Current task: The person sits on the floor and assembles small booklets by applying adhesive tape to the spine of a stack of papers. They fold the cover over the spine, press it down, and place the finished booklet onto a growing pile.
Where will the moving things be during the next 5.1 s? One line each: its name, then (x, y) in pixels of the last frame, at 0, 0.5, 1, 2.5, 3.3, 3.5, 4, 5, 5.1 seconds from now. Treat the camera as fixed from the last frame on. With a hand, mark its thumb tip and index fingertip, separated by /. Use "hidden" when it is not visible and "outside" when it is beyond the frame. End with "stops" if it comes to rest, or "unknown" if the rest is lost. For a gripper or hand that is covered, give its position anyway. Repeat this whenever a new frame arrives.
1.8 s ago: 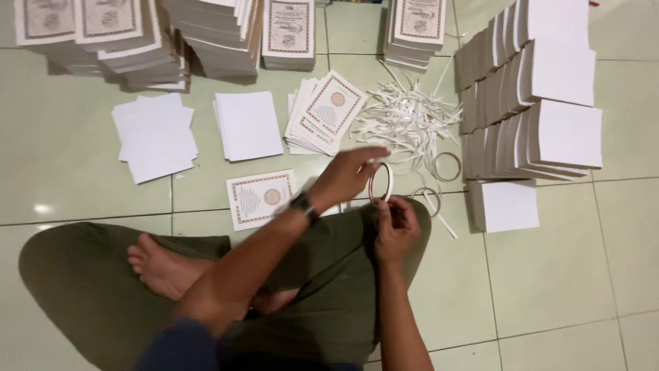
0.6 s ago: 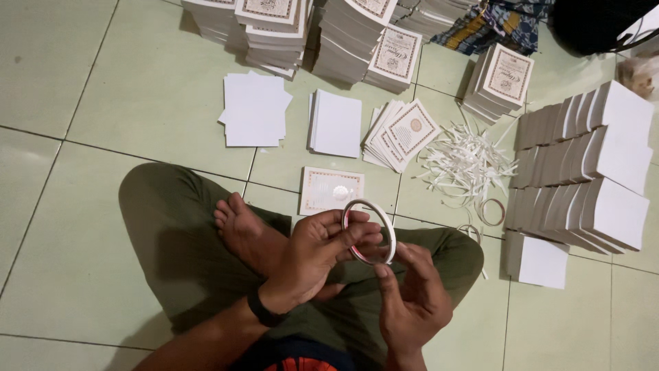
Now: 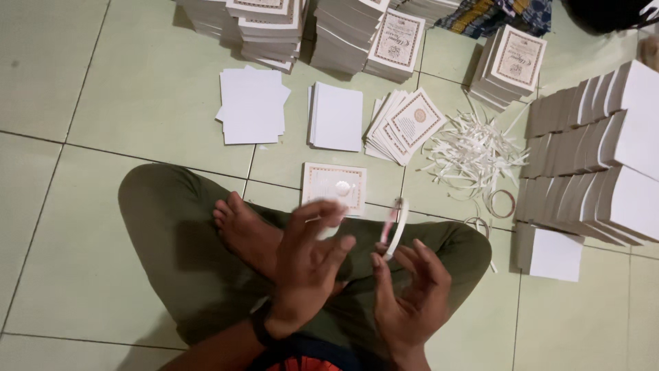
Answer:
roll of double-sided tape: (392, 228) (389, 230) (362, 243) (371, 176) (371, 174) (372, 175) (372, 178) (377, 186) (377, 186)
left hand: (348, 236)/(344, 212) (371, 253)/(373, 252) (350, 238)/(349, 237) (306, 164)/(305, 165) (307, 165)/(306, 165) (307, 164)/(305, 165) (305, 166)/(303, 167) (347, 168)/(312, 149) (339, 168)/(309, 151)
right hand: (377, 260)/(419, 247) (375, 263)/(416, 243) (363, 251)/(385, 229) (367, 168)/(369, 171) (367, 168)/(368, 171) (368, 167)/(369, 169) (368, 169)/(369, 171) stops

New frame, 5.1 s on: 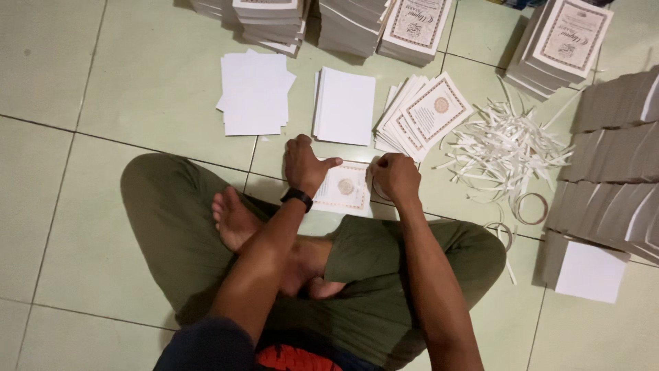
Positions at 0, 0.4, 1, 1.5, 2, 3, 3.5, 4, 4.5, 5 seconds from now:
roll of double-sided tape: (380, 182) (382, 182) (383, 181) (382, 185) (384, 186) (390, 183) (354, 227) (365, 260) (434, 190) (433, 188)
left hand: (340, 162)/(309, 142) (319, 158)/(307, 151) (361, 184)/(366, 166) (363, 185)/(367, 166) (361, 184)/(366, 167) (363, 185)/(362, 165) (327, 223)/(338, 214) (346, 254)/(361, 249) (322, 162)/(295, 152) (324, 158)/(299, 156)
right hand: (374, 167)/(378, 166) (374, 166)/(380, 166) (373, 167)/(378, 166) (374, 167)/(375, 164) (375, 165)/(376, 165) (396, 164)/(393, 162) (378, 219)/(366, 209) (372, 266)/(394, 218) (395, 185)/(420, 163) (337, 160)/(370, 155)

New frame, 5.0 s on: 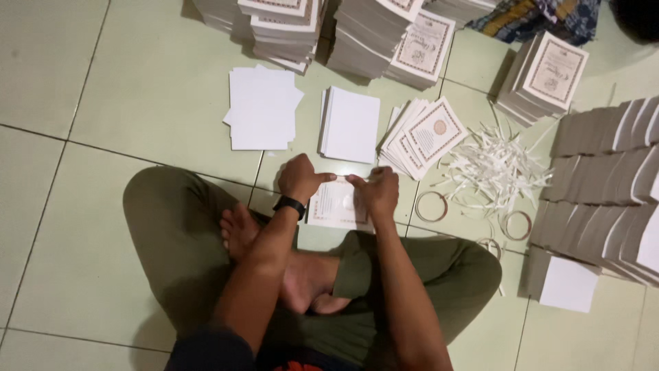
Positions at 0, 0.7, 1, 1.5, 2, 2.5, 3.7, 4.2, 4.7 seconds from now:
left hand: (335, 176)/(310, 172) (319, 174)/(313, 175) (309, 177)/(313, 176) (317, 183)/(315, 175) (312, 176)/(316, 178) (309, 180)/(315, 178) (320, 180)/(319, 178) (327, 190)/(312, 179) (311, 168)/(301, 160)
right hand: (345, 177)/(375, 172) (371, 183)/(379, 180) (380, 179)/(381, 172) (324, 173)/(326, 172) (322, 171)/(331, 174) (320, 172)/(323, 174) (520, 202)/(513, 199) (457, 178)/(461, 167) (355, 227)/(356, 203)

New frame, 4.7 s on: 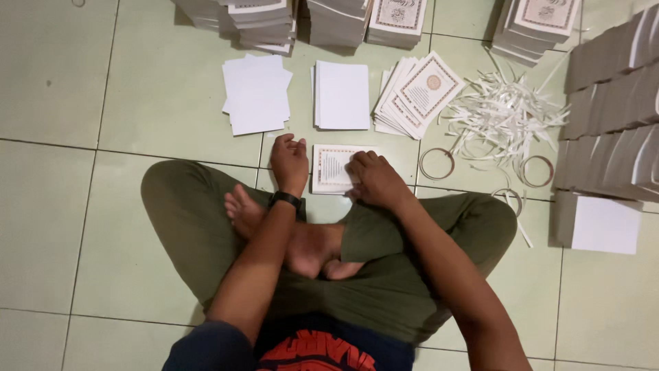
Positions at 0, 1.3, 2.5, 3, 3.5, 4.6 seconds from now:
folded white cover sheet with gold print inside: (343, 95) (343, 95) (342, 94) (339, 93) (335, 153) (344, 137)
left hand: (302, 143)/(293, 137) (299, 145)/(297, 142) (314, 153)/(311, 151) (298, 148)/(299, 144) (303, 131)/(288, 120) (283, 142)/(256, 106)
right hand: (352, 194)/(350, 170) (360, 152)/(360, 166) (353, 127)/(370, 121) (362, 117)/(365, 116) (332, 172)/(347, 152) (410, 163)/(416, 171)

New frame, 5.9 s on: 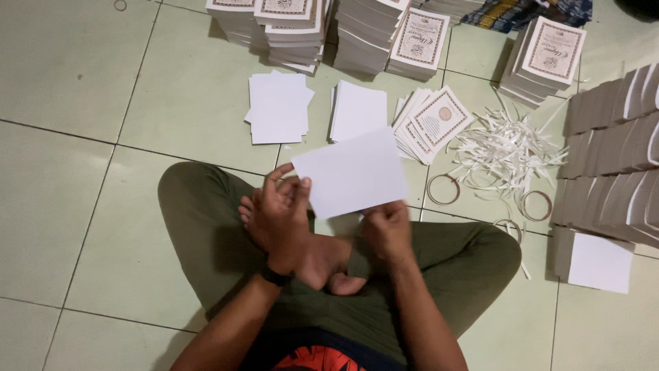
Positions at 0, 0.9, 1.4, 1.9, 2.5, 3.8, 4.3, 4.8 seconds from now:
folded white cover sheet with gold print inside: (350, 172) (357, 191) stops
left hand: (302, 185)/(286, 166) (325, 179)/(323, 173) (324, 172)/(322, 163) stops
right hand: (367, 220)/(367, 218) (379, 195)/(391, 186) (377, 196)/(386, 189) (378, 193)/(389, 184) (379, 196)/(388, 187) (380, 196)/(389, 180) stops

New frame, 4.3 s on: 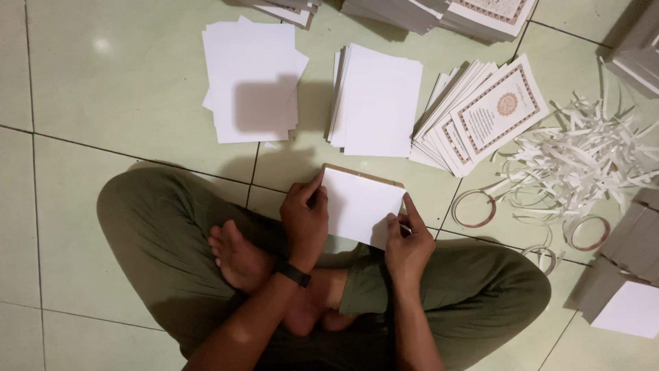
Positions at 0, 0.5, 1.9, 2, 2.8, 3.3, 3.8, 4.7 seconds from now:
booklet with ornate bordered page: (362, 201) (362, 201) (362, 201) (362, 201) (361, 200) (370, 257) (338, 291) (374, 333)
folded white cover sheet with gold print inside: (361, 206) (362, 206) (361, 205) (359, 206) (361, 201) (370, 260) (337, 298) (408, 353)
left hand: (322, 188)/(320, 173) (322, 187)/(320, 172) (358, 170)/(327, 163) (355, 173)/(325, 167) (321, 168)/(321, 171) (367, 260)/(352, 219) (282, 263)/(297, 252) (312, 288)/(333, 295)
right hand: (394, 216)/(408, 196) (394, 217)/(408, 196) (368, 173)/(407, 185) (364, 173)/(406, 187) (412, 179)/(412, 184) (395, 252)/(418, 237) (383, 365)/(398, 304) outside

